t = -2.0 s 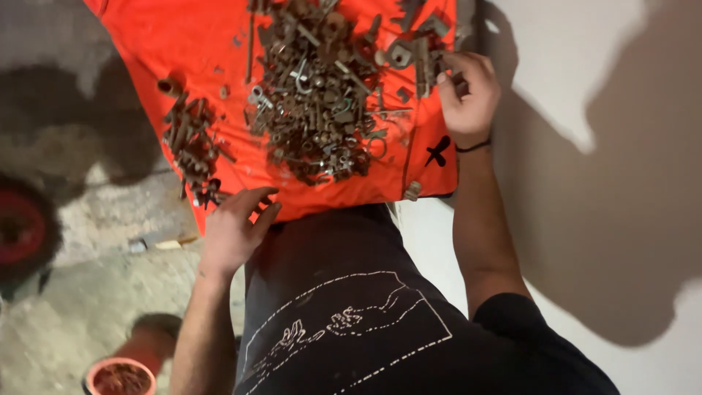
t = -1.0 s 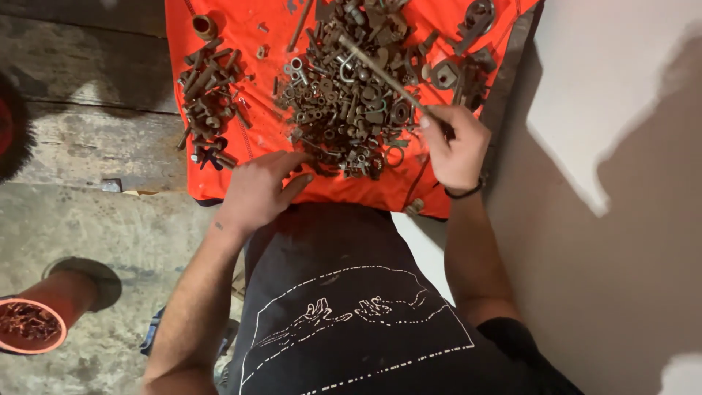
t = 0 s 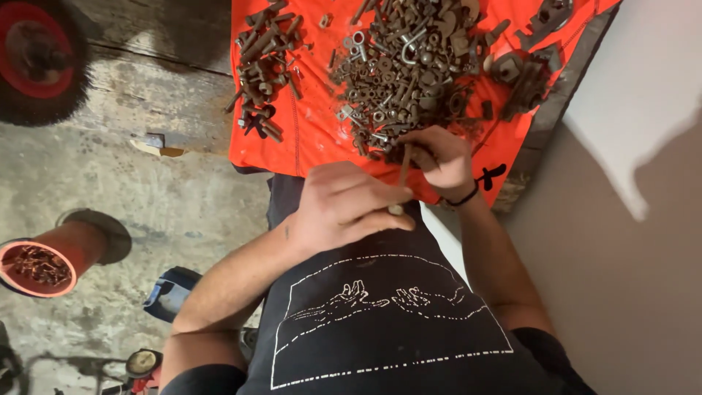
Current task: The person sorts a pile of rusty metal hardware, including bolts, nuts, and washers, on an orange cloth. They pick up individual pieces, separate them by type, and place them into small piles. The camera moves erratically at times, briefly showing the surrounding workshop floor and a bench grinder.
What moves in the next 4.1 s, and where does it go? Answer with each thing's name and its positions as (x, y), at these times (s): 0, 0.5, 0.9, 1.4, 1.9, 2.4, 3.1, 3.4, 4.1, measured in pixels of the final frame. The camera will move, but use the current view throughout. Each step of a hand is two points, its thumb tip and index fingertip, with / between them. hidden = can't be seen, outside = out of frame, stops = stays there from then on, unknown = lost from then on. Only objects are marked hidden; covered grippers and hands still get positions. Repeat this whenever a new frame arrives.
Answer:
long rusty metal rod: (404, 176) (369, 172) (256, 46) (227, 38) (223, 53) stops
silver ring-headed fitting: (359, 43) (359, 43) (359, 43) (359, 43) (359, 43) (359, 147) (266, 110) (223, 93) (238, 88)
left hand: (403, 226)/(403, 196) (384, 181)/(389, 163) (238, 75)/(232, 85) (225, 71)/(216, 66) (237, 108)/(231, 98) (346, 162)/(361, 155) (240, 104)/(226, 101) (234, 107)/(221, 98) (348, 156)/(354, 141)
right hand: (415, 149)/(405, 138) (386, 174)/(386, 165) (402, 159)/(399, 152) (387, 134)/(388, 126) (356, 69)/(358, 36) (347, 169)/(363, 131) (382, 134)/(380, 121) (380, 134)/(372, 121) (359, 153)/(356, 135)

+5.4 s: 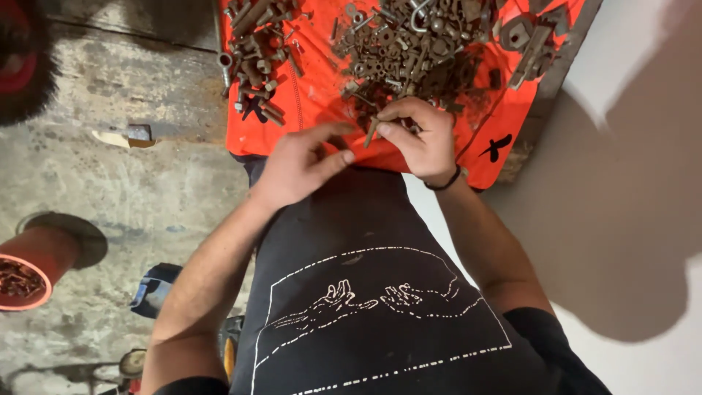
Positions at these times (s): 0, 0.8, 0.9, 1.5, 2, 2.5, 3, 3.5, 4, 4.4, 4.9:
rusty threaded bolt: (372, 132) (354, 146) (356, 146) (361, 143) hidden hidden hidden hidden hidden hidden hidden
flat rusty metal strip: hidden hidden hidden hidden hidden hidden (425, 62) (447, 65) (425, 120) (405, 152) (438, 128)
left hand: (348, 153)/(348, 131) (344, 162)/(343, 146) (344, 162)/(344, 146) (326, 148)/(324, 139) (282, 103)/(273, 92) (261, 87)/(253, 74) (310, 125)/(303, 120) (313, 137)/(305, 128) (369, 160)/(370, 123) (380, 162)/(382, 141) (364, 151)/(361, 139)
right hand: (383, 127)/(384, 118) (365, 149)/(370, 135) (367, 151)/(374, 136) (373, 149)/(384, 135) (364, 139)/(367, 127) (431, 111)/(436, 104) (408, 98)/(425, 56) (462, 76)/(462, 64) (456, 123)/(445, 112) (420, 156)/(422, 141) (438, 138)/(441, 134)

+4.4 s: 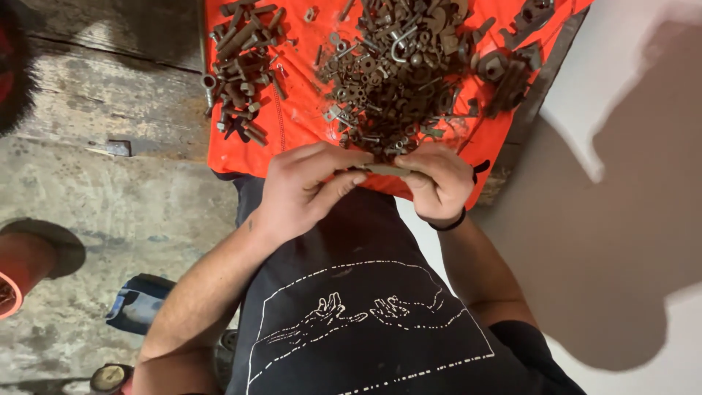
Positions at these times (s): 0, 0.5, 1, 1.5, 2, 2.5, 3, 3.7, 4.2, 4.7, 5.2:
flat rusty metal strip: (386, 169) (421, 146) (500, 102) (520, 95) (520, 95) (520, 95) (520, 95) (520, 95) (520, 95) hidden hidden
short rusty bolt: hidden hidden hidden hidden hidden (361, 142) (237, 119) (222, 117) hidden hidden hidden
left hand: (362, 178)/(364, 159) (349, 167)/(346, 155) (346, 177)/(347, 156) (348, 179)/(349, 154) (343, 179)/(346, 153) (349, 172)/(346, 126) (255, 118)/(243, 103) (238, 117)/(224, 95) (285, 142)/(283, 131) (306, 156)/(312, 147) (255, 377)/(259, 367)
right hand: (402, 172)/(405, 158) (421, 154)/(424, 151) (504, 104)/(524, 96) (399, 115)/(409, 93) (389, 96)/(401, 64) (373, 142)/(371, 134) (377, 127)/(374, 96) (389, 115)/(387, 88) (348, 115)/(349, 80) (395, 105)/(401, 81) (378, 99)/(378, 79)

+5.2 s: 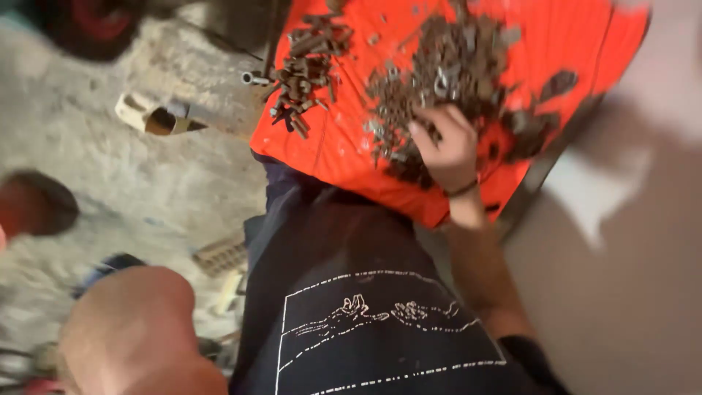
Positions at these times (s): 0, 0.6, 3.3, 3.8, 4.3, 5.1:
black-framed safety glasses: hidden (331, 382) hidden outside stops
left hand: (331, 289)/(343, 274) (367, 212)/(378, 139) unknown

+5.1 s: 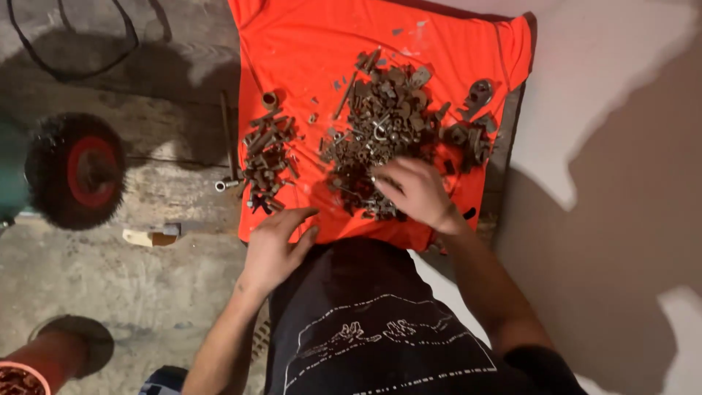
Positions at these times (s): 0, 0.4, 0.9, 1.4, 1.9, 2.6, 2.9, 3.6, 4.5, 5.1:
thin rusty metal pin: (344, 95) (354, 124) (368, 164) (383, 206) (356, 231) (366, 231) (289, 169) (258, 155) (269, 155) (269, 155)
small hex nut: (313, 117) (313, 117) (313, 117) (313, 117) (313, 117) (313, 117) (313, 117) (313, 117) (325, 126) hidden
left hand: (313, 230)/(313, 211) (325, 261)/(323, 233) (322, 220)/(307, 179) (350, 222)/(357, 198) (321, 224)/(330, 219) (350, 245)/(349, 231) (291, 180)/(274, 182) (267, 186)/(260, 185) (292, 197)/(287, 174) (292, 198)/(279, 171)
right hand: (377, 182)/(375, 170) (349, 124)/(343, 121) (389, 151)/(387, 144) (421, 207)/(415, 193) (373, 240)/(374, 229) (375, 225)/(375, 216) (370, 192)/(369, 185) (347, 150)/(344, 136) (329, 118)/(326, 106) (324, 152)/(324, 135)

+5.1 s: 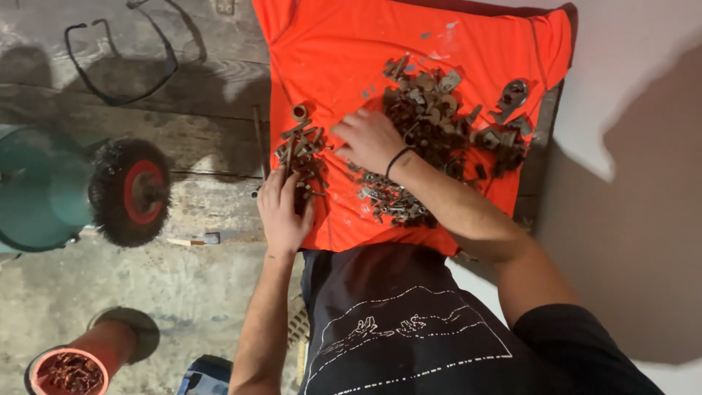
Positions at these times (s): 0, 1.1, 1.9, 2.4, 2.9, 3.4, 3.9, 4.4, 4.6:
small hex nut: hidden (339, 149) (370, 219) (478, 166) hidden hidden hidden hidden hidden
left hand: (311, 198)/(295, 173) (314, 201)/(295, 173) (369, 230)/(368, 205) (369, 238)/(371, 214) (367, 238)/(368, 214) (359, 240)/(362, 213) stops
right hand: (339, 151)/(337, 135) (345, 152)/(340, 144) (381, 217)/(370, 211) (481, 163)/(489, 160) (481, 144)/(489, 142) (382, 90)/(386, 48) (383, 86)/(384, 66) (381, 84)/(384, 65) (385, 84)/(388, 72)

